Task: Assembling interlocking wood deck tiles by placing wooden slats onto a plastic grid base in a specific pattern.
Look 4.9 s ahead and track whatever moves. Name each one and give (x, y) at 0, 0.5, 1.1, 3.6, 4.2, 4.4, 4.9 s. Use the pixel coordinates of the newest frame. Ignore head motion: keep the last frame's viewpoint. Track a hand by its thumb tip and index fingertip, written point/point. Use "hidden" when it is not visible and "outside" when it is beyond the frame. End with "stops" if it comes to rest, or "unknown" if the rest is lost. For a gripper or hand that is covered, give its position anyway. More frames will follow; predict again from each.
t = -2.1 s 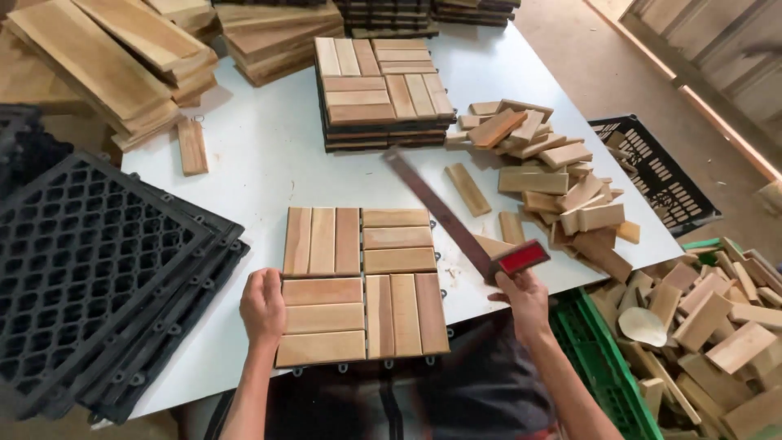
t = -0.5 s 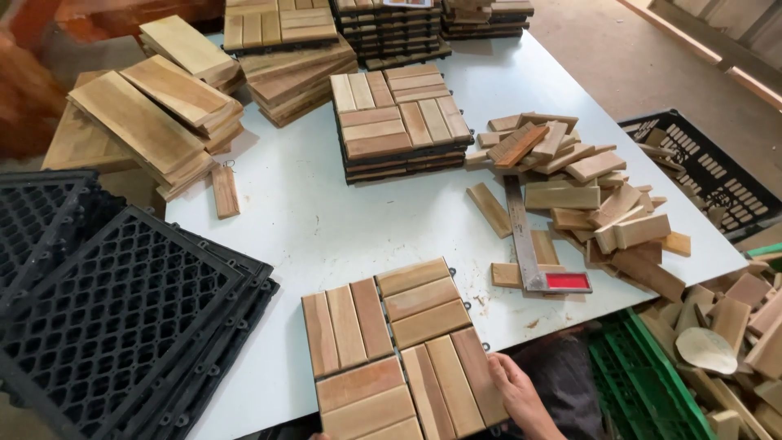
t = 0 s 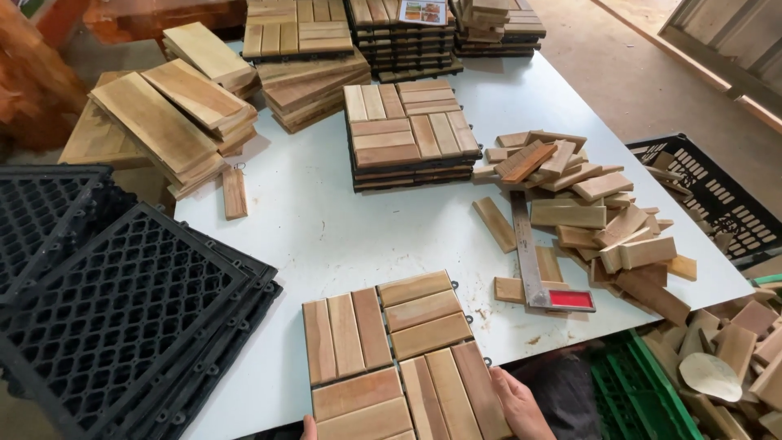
assembled wooden deck tile: (397, 367) (404, 350) (411, 177) (414, 357) (411, 293) (412, 208) (412, 108)
right hand: (495, 370)/(476, 373) (512, 350)/(488, 354) (486, 185)/(493, 182) (503, 369)/(496, 365) (501, 308)/(504, 301) (499, 223)/(498, 214) (470, 118)/(474, 122)

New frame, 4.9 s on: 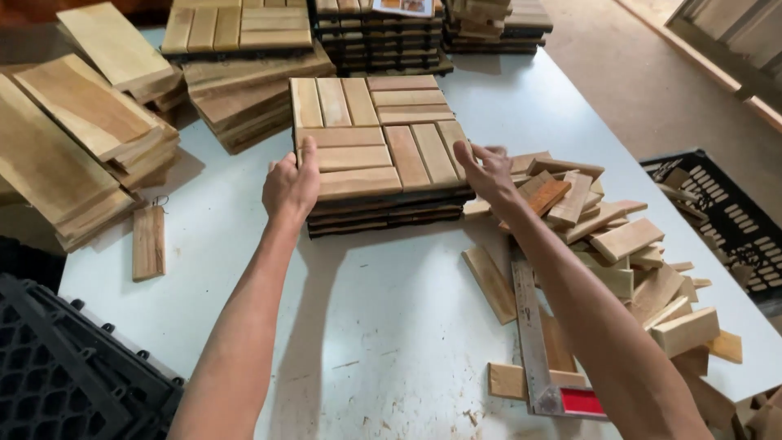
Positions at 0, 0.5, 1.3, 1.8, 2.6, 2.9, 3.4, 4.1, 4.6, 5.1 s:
assembled wooden deck tile: (380, 131) (383, 132) (382, 134) (382, 135) (380, 139) (388, 161) stops
black plastic grid base: (43, 385) (43, 385) (43, 385) (43, 385) (43, 385) (43, 385) (43, 385) (43, 385) (38, 402) (165, 367)
left hand: (307, 139)/(305, 169) (302, 145)/(305, 152) (358, 204)/(324, 182) (358, 203)/(312, 150) (348, 227)/(300, 202) (388, 378)/(360, 344) (375, 378)/(352, 348) outside outside outside
right hand: (457, 146)/(461, 146) (434, 200)/(466, 147) (435, 208)/(442, 158) (355, 217)/(367, 151) (346, 215)/(358, 158) (342, 222)/(346, 149) (352, 215)/(368, 157) outside outside/(403, 414) outside

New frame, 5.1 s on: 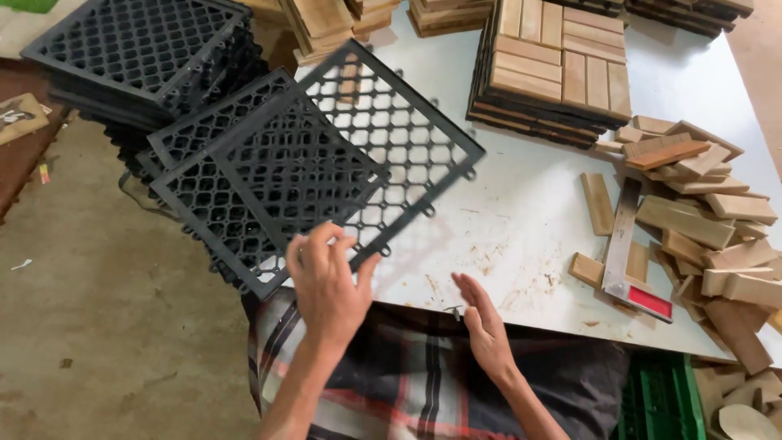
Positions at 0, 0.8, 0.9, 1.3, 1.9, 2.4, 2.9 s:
black plastic grid base: (346, 159) (492, 249) (493, 254) (492, 259) (484, 243) (467, 245) (439, 219)
black plastic grid base: (263, 193) (318, 222) (318, 220) (316, 220) (280, 174) (255, 162) (263, 166)
left hand: (381, 254)/(352, 243) (378, 264)/(352, 226) (377, 260)/(343, 222) (396, 304)/(376, 245) (354, 266)/(353, 218) (321, 213)/(311, 180) (419, 271)/(396, 239)
right hand: (466, 308)/(463, 275) (543, 307)/(542, 291) (540, 310)/(540, 296) (538, 312)/(538, 301) (535, 304)/(534, 290) (535, 290)/(531, 279) (491, 296)/(488, 303)

